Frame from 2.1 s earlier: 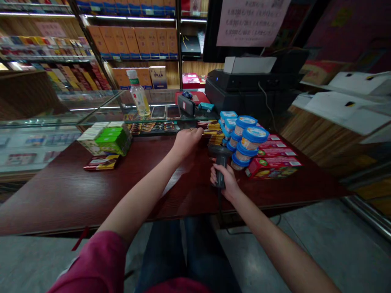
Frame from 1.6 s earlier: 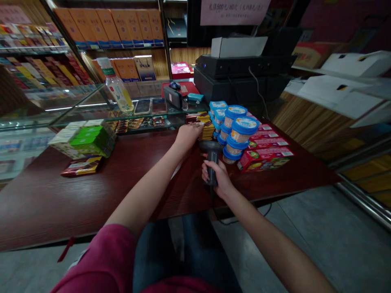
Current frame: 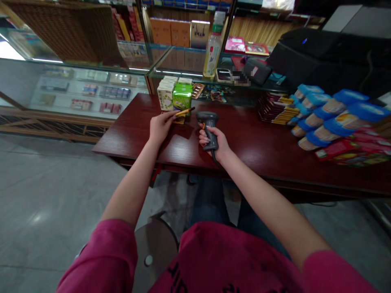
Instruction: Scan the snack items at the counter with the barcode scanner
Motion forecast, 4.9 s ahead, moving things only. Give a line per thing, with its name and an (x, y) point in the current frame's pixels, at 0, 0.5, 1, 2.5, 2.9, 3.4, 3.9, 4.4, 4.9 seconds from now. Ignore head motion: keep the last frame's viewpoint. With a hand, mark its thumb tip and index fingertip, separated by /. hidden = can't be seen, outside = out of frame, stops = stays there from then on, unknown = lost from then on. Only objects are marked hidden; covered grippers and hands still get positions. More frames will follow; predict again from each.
black barcode scanner: (209, 129) (246, 130) (272, 133) (279, 134) (221, 130) (213, 129) (234, 131) (269, 135) (269, 136)
yellow and maroon snack packet: (183, 112) (207, 107) (237, 113) (279, 98) stops
yellow and maroon snack packet: (179, 120) (179, 120) (179, 120) (179, 120) (176, 118) (178, 120) (189, 108) (235, 110) (238, 110)
left hand: (173, 118)/(176, 113) (209, 110)/(205, 113) (236, 119)/(235, 118) (210, 118)/(218, 108) (174, 124)/(173, 111) (172, 124)/(174, 120) (188, 116)/(186, 114) (234, 119)/(229, 117) (237, 118)/(233, 117)
right hand: (204, 127)/(203, 126) (242, 134)/(237, 130) (265, 136)/(261, 133) (276, 135)/(267, 134) (217, 131)/(213, 129) (209, 129)/(205, 127) (230, 132)/(226, 131) (264, 137)/(257, 135) (265, 138)/(260, 135)

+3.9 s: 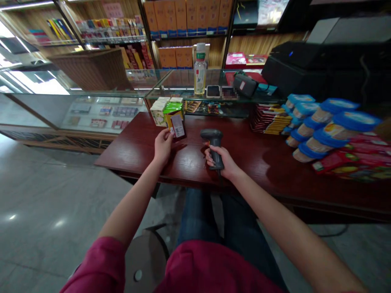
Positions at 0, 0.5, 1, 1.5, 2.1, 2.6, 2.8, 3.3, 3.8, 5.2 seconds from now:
black barcode scanner: (214, 146) (249, 149) (250, 149) (294, 154) (292, 154) (255, 150) (237, 149) (248, 147) (254, 146) (280, 151)
yellow and maroon snack packet: (176, 125) (220, 124) (221, 125) (281, 107) (271, 108) stops
green snack box: (172, 112) (172, 112) (172, 112) (172, 112) (172, 112) (172, 112) (172, 112) (183, 124) (215, 133) (243, 121)
left hand: (175, 132)/(174, 130) (221, 132)/(217, 131) (223, 132)/(220, 130) (268, 114)/(281, 107) (272, 117)/(278, 110) (189, 118)/(192, 103) (171, 121)/(171, 107) (180, 129)/(181, 118) (208, 137)/(207, 129) (235, 126)/(245, 114)
right hand: (209, 147)/(208, 145) (242, 151)/(240, 149) (244, 152)/(243, 148) (286, 151)/(281, 149) (286, 152)/(277, 150) (255, 149)/(245, 149) (237, 147)/(227, 151) (248, 145)/(238, 147) (251, 145)/(244, 147) (277, 148)/(269, 150)

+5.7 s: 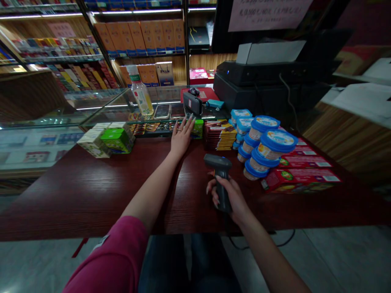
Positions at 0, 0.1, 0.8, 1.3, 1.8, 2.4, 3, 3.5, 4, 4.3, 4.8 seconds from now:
black barcode scanner: (221, 177) (221, 177) (197, 177) (179, 167) (178, 167) (178, 170) (210, 170) (220, 174) (219, 172) (213, 165) (182, 163)
green snack box: (115, 141) (115, 141) (115, 141) (113, 142) (142, 152) (151, 158) (164, 152) (195, 135) (194, 131) stops
green snack box: (117, 129) (117, 129) (117, 129) (117, 129) (117, 129) (117, 129) (117, 129) (117, 129) (117, 129) (117, 129) (115, 138)
left hand: (189, 138)/(196, 121) (190, 139)/(195, 121) (113, 156)/(103, 134) (115, 154)/(116, 141) (135, 159)/(132, 150) (143, 163)/(142, 155) (162, 153)/(165, 142) (187, 144)/(197, 130) (188, 143)/(191, 124) (133, 147)/(133, 128) (118, 147)/(120, 132)
right hand: (215, 176)/(213, 177) (215, 177)/(212, 176) (199, 181)/(189, 177) (181, 162)/(172, 167) (179, 167)/(171, 167) (176, 173)/(172, 171) (209, 170)/(201, 169) (218, 175)/(210, 174) (219, 171)/(211, 172) (220, 163)/(205, 163) (184, 162)/(174, 164)

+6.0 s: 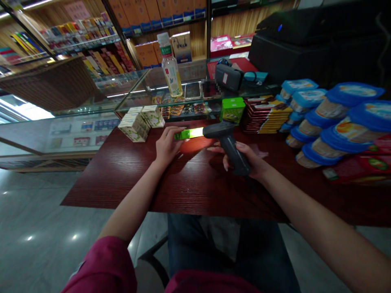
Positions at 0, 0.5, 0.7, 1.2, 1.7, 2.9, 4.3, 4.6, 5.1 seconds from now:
black barcode scanner: (227, 144) (242, 149) (268, 156) (271, 159) (273, 157) (213, 137) (210, 142) (209, 142) (241, 139)
green snack box: (189, 133) (201, 136) (215, 129) (235, 118) stops
cream-white snack box: (153, 116) (153, 116) (153, 116) (153, 116) (153, 116) (154, 118) (174, 127) (175, 127) (185, 132)
left hand: (186, 138)/(183, 129) (199, 136)/(202, 127) (214, 132)/(223, 121) (229, 125)/(242, 109) (205, 127)/(212, 108) (159, 122)/(161, 114) (170, 118)/(170, 126) (171, 119)/(171, 125) (189, 138)/(184, 122)
right hand: (232, 144)/(217, 144) (249, 148)/(234, 148) (274, 159)/(256, 155) (279, 160)/(261, 156) (282, 159)/(261, 155) (217, 132)/(205, 136) (214, 140)/(202, 143) (213, 142)/(202, 144) (249, 140)/(233, 139)

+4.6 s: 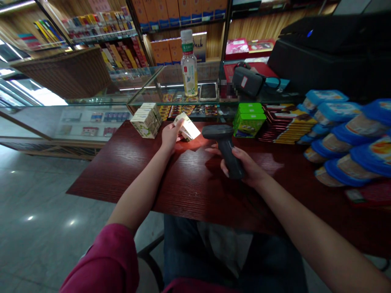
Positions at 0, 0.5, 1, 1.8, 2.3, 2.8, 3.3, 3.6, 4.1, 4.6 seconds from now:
black barcode scanner: (225, 146) (259, 147) (334, 189) (349, 193) (372, 196) (309, 177) (239, 149) (244, 147) (254, 141) (247, 147)
cream-white snack box: (188, 127) (198, 133) (226, 144) (304, 138) stops
cream-white snack box: (144, 125) (144, 125) (144, 125) (144, 125) (144, 125) (142, 124) (163, 130) (214, 148) (217, 135) (200, 124)
left hand: (184, 118)/(183, 125) (200, 139)/(197, 123) (223, 152)/(215, 140) (291, 146)/(284, 138) (282, 148)/(278, 143) (151, 125)/(130, 114) (170, 137)/(156, 127) (204, 158)/(205, 149) (218, 144)/(218, 129) (204, 125)/(200, 122)
right hand: (230, 148)/(216, 147) (270, 149)/(249, 146) (343, 205)/(317, 184) (363, 219)/(334, 198) (385, 217)/(338, 190) (315, 175)/(293, 174) (245, 159)/(234, 149) (253, 155)/(238, 151) (259, 152)/(241, 146) (256, 153)/(236, 151)

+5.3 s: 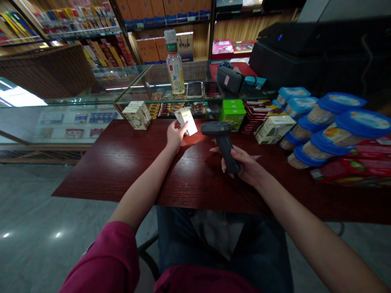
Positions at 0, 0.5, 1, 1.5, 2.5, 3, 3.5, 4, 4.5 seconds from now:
black barcode scanner: (223, 142) (255, 149) (332, 166) (336, 166) (281, 154) (205, 138) (211, 135) (222, 130) (215, 148)
cream-white snack box: (186, 121) (204, 130) (245, 138) (245, 139) (254, 131) stops
cream-white snack box: (136, 116) (136, 116) (136, 116) (136, 116) (136, 116) (136, 117) (159, 122) (189, 129) (184, 125)
left hand: (190, 121)/(186, 120) (207, 137)/(200, 124) (246, 144)/(235, 131) (241, 146)/(235, 132) (195, 133)/(196, 121) (144, 123)/(126, 115) (159, 128)/(152, 123) (187, 143)/(180, 122) (188, 125)/(183, 126)
right hand: (228, 151)/(217, 147) (253, 169)/(249, 151) (315, 189)/(311, 164) (319, 189)/(311, 166) (279, 174)/(270, 157) (210, 145)/(201, 143) (215, 143)/(205, 140) (227, 141)/(215, 137) (224, 164)/(211, 153)

